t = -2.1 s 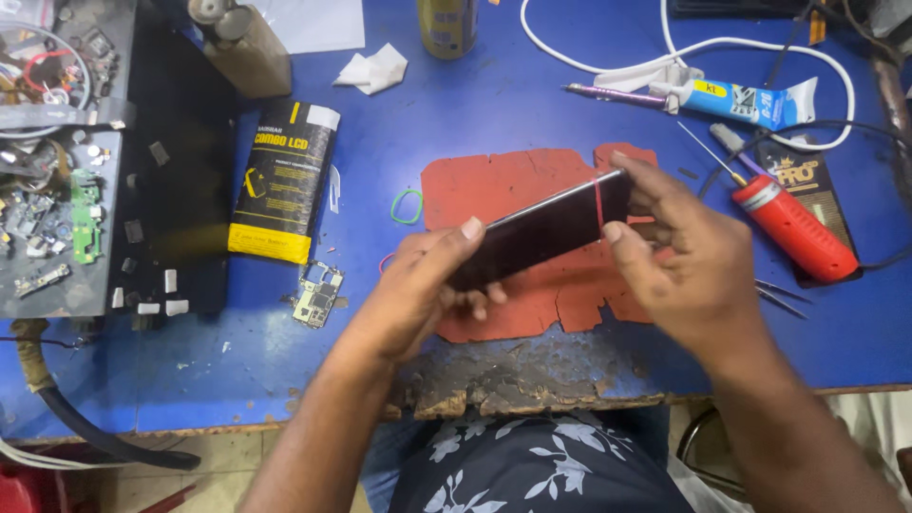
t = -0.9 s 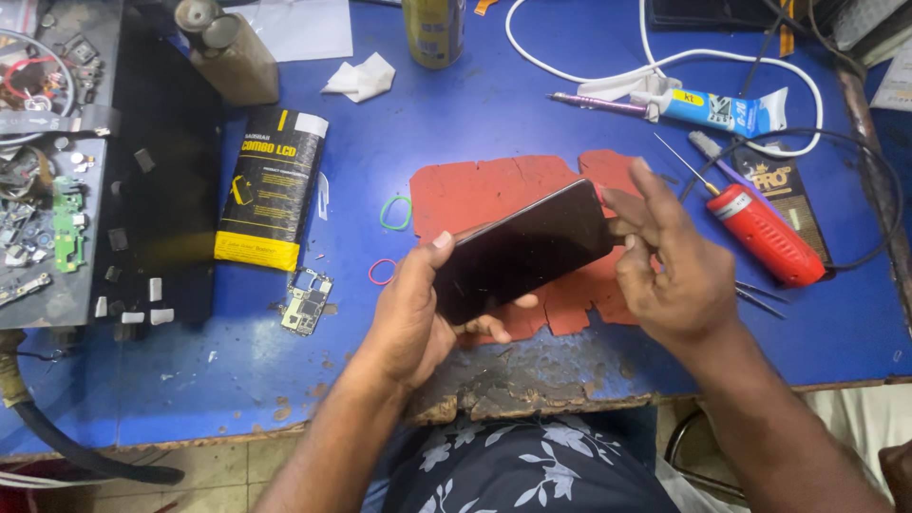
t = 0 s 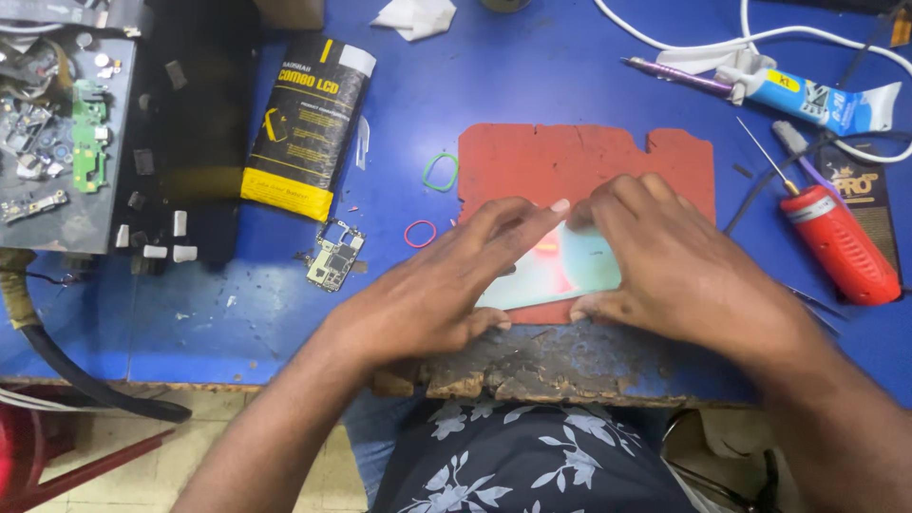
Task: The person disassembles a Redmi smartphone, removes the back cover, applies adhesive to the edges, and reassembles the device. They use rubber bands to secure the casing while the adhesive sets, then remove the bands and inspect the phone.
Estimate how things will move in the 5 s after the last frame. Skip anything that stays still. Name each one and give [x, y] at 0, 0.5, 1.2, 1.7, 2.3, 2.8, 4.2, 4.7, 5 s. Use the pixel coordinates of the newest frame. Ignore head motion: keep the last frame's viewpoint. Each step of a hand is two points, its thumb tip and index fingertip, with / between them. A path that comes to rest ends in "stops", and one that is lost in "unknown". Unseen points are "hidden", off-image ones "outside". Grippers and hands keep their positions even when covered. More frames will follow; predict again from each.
Redmi smartphone: [563, 268] [551, 267] [537, 260] [536, 249] [541, 244] [556, 241] [542, 248] stops
phone back cover, light blue outside and black inside: [563, 268] [568, 274] [571, 285] [689, 107] [676, 153] stops
metal tweezers: [817, 306] [817, 306] [817, 306] [817, 306] [817, 306] hidden [671, 341] [668, 346] [671, 356]
left hand: [508, 330]/[566, 205] [502, 318]/[502, 195] [503, 326]/[488, 193] [495, 305]/[487, 188] [524, 287]/[509, 183] [447, 278]/[489, 186] [492, 297]/[505, 238] [494, 298]/[509, 241] [494, 301]/[511, 244]
right hand: [580, 319]/[581, 221] [586, 308]/[595, 223] [590, 303]/[584, 232] [689, 134]/[702, 112] [598, 270]/[598, 243] [700, 257]/[704, 251] [604, 314]/[627, 295] [602, 314]/[628, 300] [603, 322]/[631, 307]

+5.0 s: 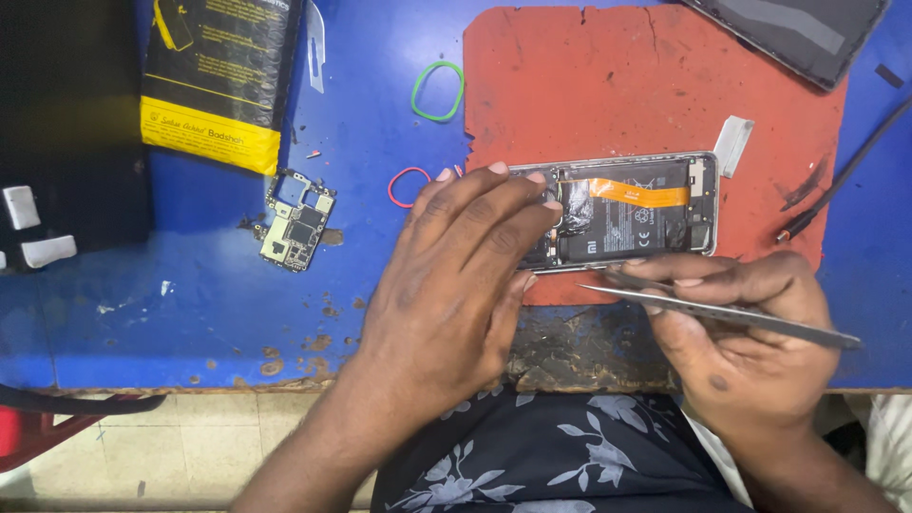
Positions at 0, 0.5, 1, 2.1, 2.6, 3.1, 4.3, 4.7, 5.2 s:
metal tweezers: [722, 313] [722, 312] [717, 315] hidden hidden [773, 297] [795, 251] [781, 271] [762, 277]
left hand: [518, 283]/[548, 207] [519, 282]/[548, 211] [521, 285]/[554, 224] [516, 397]/[541, 344] [510, 331]/[514, 263] [515, 297]/[516, 166] [517, 291]/[516, 177] stops
right hand: [662, 301]/[709, 288] [664, 300]/[705, 286] [659, 306]/[703, 289] [721, 361]/[768, 366] [634, 327]/[714, 367] [693, 270]/[730, 290] [685, 268]/[753, 267] [676, 279]/[742, 280] [656, 286]/[726, 279]

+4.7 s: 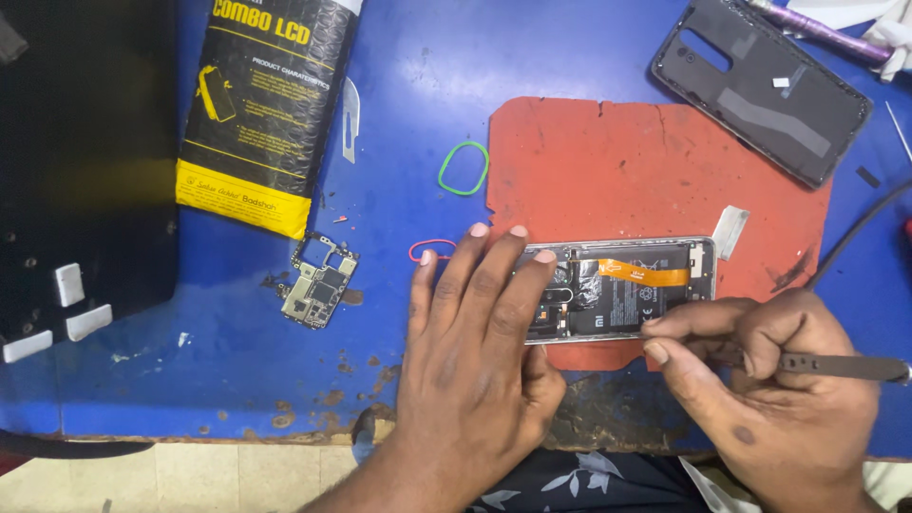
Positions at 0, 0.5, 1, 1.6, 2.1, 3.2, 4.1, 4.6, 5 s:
Redmi smartphone: [608, 291] [607, 290] [608, 289] [615, 287] [619, 285] [621, 278] [636, 284] stops
metal tweezers: [784, 361] [767, 367] [759, 358] [774, 371] hidden hidden [703, 406] [685, 413] [698, 406]
left hand: [528, 357]/[537, 255] [527, 357]/[535, 256] [527, 357]/[534, 259] [531, 358]/[542, 255] [529, 358]/[545, 256] [525, 344]/[545, 272] stops
right hand: [679, 346]/[744, 357] [661, 353]/[730, 356] [657, 347]/[725, 356] [669, 349]/[738, 356] [760, 313]/[770, 300] [827, 302]/[828, 295] [641, 393]/[650, 380] [624, 389]/[629, 379] [627, 387]/[637, 375]

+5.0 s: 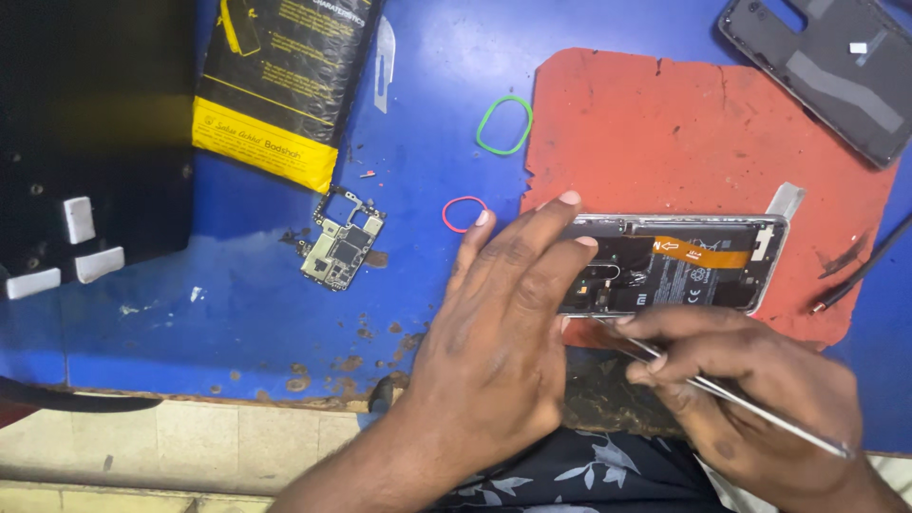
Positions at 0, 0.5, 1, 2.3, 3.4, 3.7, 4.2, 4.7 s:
Redmi smartphone: [667, 265] [668, 259] [648, 254] [648, 254] [647, 252] [672, 230] [679, 236] [727, 341]
metal tweezers: [732, 396] [882, 322] outside outside stops
left hand: [547, 319]/[580, 242] [541, 304]/[571, 253] [479, 300]/[492, 308] [690, 329]/[666, 322] [410, 175]/[439, 121] [425, 256]/[385, 92] [435, 176]/[470, 143] [602, 295]/[659, 239]
right hand: [650, 373]/[662, 362] [871, 339]/[863, 332] [853, 213]/outside [725, 294]/[723, 262] [666, 319]/[684, 187] [705, 272]/[690, 195] [718, 246]/[753, 216] [712, 317]/[756, 269]

